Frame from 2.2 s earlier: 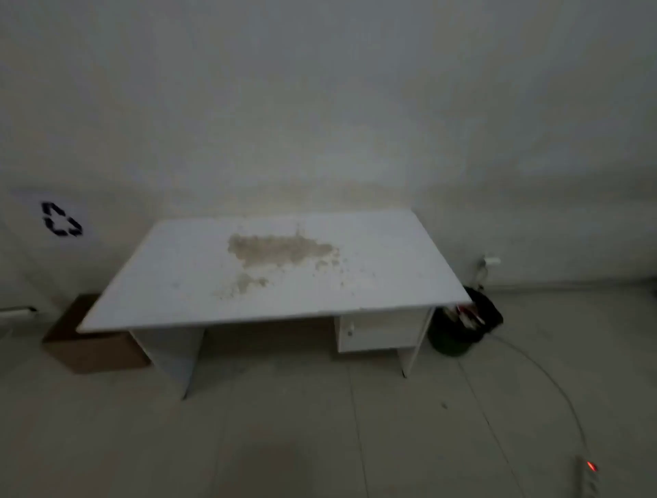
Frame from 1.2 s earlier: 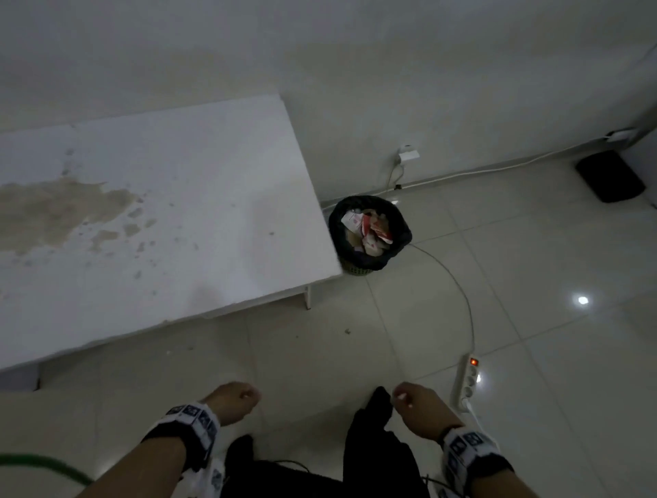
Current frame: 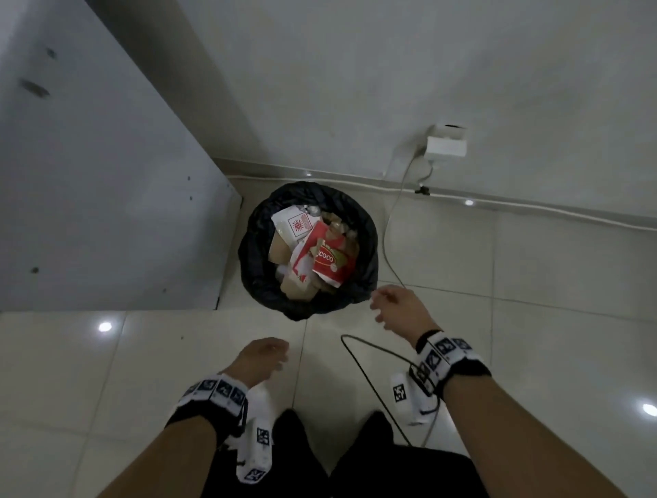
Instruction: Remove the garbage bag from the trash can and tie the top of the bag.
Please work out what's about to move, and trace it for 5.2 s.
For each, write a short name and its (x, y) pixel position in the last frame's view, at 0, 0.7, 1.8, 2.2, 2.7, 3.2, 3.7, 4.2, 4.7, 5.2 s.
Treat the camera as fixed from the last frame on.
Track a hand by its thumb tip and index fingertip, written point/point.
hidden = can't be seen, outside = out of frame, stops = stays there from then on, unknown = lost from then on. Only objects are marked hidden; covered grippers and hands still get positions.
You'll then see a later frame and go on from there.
filled black garbage bag with red drawstring: (309, 249) (307, 256) (311, 256) (306, 256) (304, 253) (302, 248) (300, 265) (307, 269) (295, 270) (282, 284)
left hand: (284, 352)/(287, 355) (256, 276)/(262, 284) (243, 253)/(238, 248) (235, 230)/(230, 232) (222, 184)/(224, 186) (168, 187)/(152, 197) (188, 207)/(178, 210) (195, 192)/(193, 183) (190, 246)/(186, 263) (174, 229)/(174, 241)
right hand: (370, 294)/(369, 305) (361, 280)/(351, 278) (377, 241)/(374, 231) (374, 204)/(368, 211) (378, 215)/(372, 207) (417, 190)/(410, 170) (433, 164)/(436, 163) (413, 154)/(419, 171) outside (194, 241)/(207, 247)

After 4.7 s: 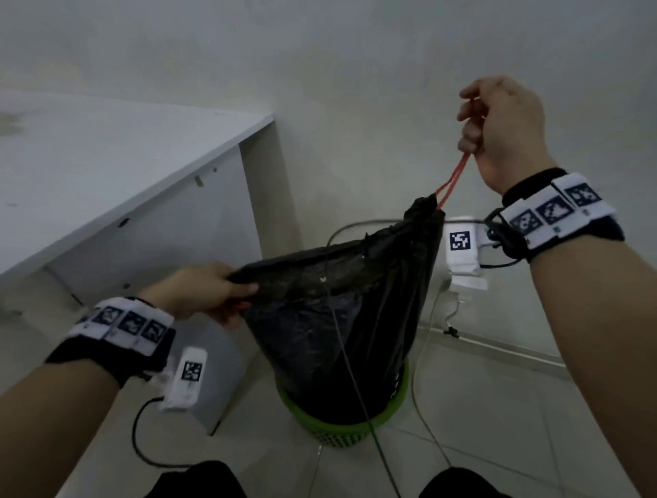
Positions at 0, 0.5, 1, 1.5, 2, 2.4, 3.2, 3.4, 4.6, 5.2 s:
filled black garbage bag with red drawstring: (344, 313) (327, 333) (327, 332) (320, 333) (340, 348) (349, 343) (351, 353) (348, 350) (339, 341) (342, 349)
left hand: (255, 289)/(245, 304) (255, 263)/(250, 274) (261, 290)/(250, 308) (210, 119)/(221, 149) (333, 254)/(339, 262) (326, 232)/(337, 213) (360, 260)/(350, 255) (365, 255)/(368, 258) (260, 265)/(253, 249) (331, 302)/(337, 294)
right hand: (481, 84)/(467, 100) (264, 279)/(272, 287) (276, 252)/(294, 267) (257, 276)/(262, 291) (345, 218)/(325, 236) (376, 227)/(367, 238) (366, 283)/(355, 291) (357, 257)/(351, 268) (349, 312)/(358, 262) (377, 297)/(372, 294)

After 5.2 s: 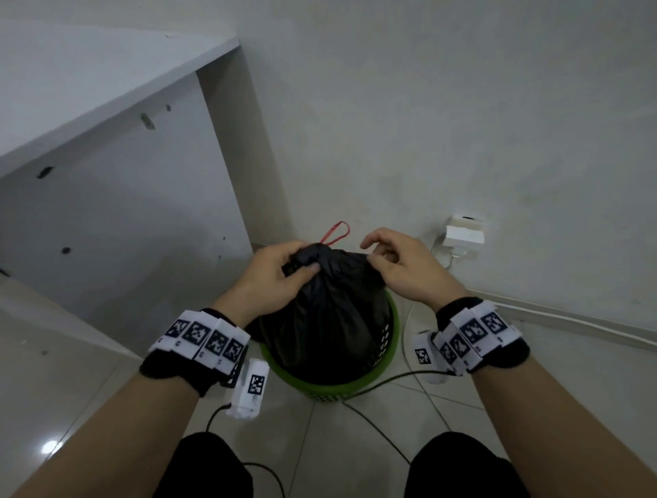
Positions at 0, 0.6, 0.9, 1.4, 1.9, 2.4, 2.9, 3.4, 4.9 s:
filled black garbage bag with red drawstring: (328, 313) (324, 323) (320, 319) (324, 322) (320, 320) (314, 319) (316, 316) (307, 316) (318, 316)
left hand: (315, 263)/(322, 253) (327, 273)/(322, 262) (301, 267)/(300, 251) (302, 285)/(308, 284) (279, 265)/(295, 262) (324, 306)/(327, 309) (327, 320)/(325, 322) (305, 339)/(310, 318) (328, 325)/(333, 313)
right hand: (367, 255)/(362, 252) (316, 291)/(323, 273) (328, 286)/(337, 300) (328, 279)/(327, 270) (326, 323)/(323, 330) (332, 318)/(336, 296) (324, 332)/(336, 346) (315, 347)/(318, 321) (352, 297)/(347, 294)

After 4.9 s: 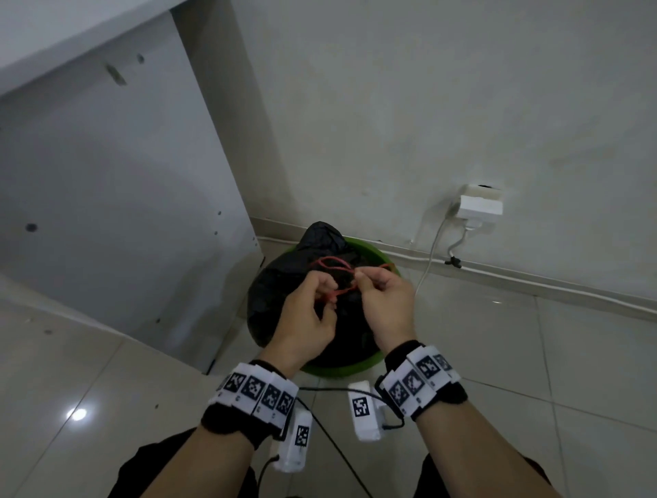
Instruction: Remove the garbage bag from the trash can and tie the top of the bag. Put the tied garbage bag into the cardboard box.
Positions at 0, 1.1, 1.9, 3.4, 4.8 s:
filled black garbage bag with red drawstring: (320, 296) (326, 299) (324, 291) (312, 240) hidden
left hand: (331, 305)/(336, 292) (269, 315)/(262, 322) (310, 299)/(311, 304) (289, 337)/(293, 337) unknown
right hand: (357, 274)/(351, 272) (395, 270)/(384, 264) (300, 310)/(312, 273) (355, 63)/(375, 65) unknown

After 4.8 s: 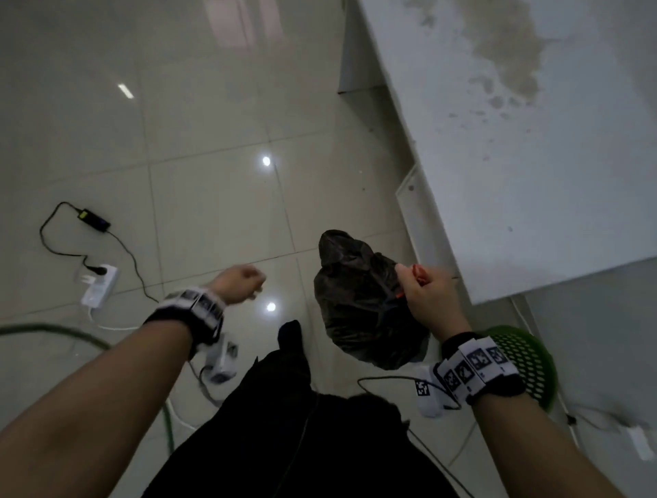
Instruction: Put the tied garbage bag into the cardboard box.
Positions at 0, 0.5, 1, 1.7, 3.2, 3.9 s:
filled black garbage bag with red drawstring: (368, 303) (304, 118) (266, 7) outside outside (380, 4)
left hand: (262, 278)/(262, 286) (215, 167)/(217, 177) (178, 20)/(182, 28) outside outside outside
right hand: (400, 266)/(421, 295) (308, 42)/(325, 58) outside outside outside outside

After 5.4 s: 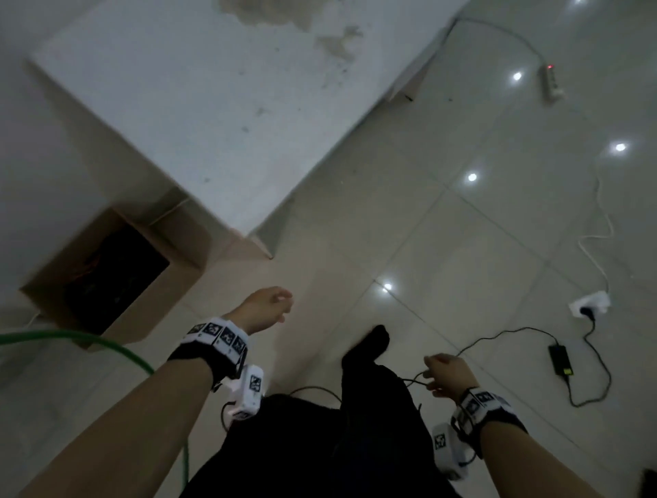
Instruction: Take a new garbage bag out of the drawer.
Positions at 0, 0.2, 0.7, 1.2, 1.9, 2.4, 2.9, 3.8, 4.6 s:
white desk drawer: hidden hidden hidden hidden outside outside (519, 7) (508, 18) (507, 5)
folded black garbage bag: hidden hidden hidden hidden hidden hidden (509, 2) (477, 14) outside
left hand: (291, 299)/(292, 299) (329, 287)/(326, 293) (480, 125)/(469, 131) (482, 103)/(474, 112) outside outside (513, 18)/outside (481, 45)/(467, 28) outside
right hand: (425, 358)/(426, 367) (467, 287)/(464, 292) (552, 181)/(546, 189) (551, 49)/(553, 54) outside outside/(479, 11) (519, 22)/(518, 42) (509, 32)/(506, 51) (507, 19)/(505, 41)

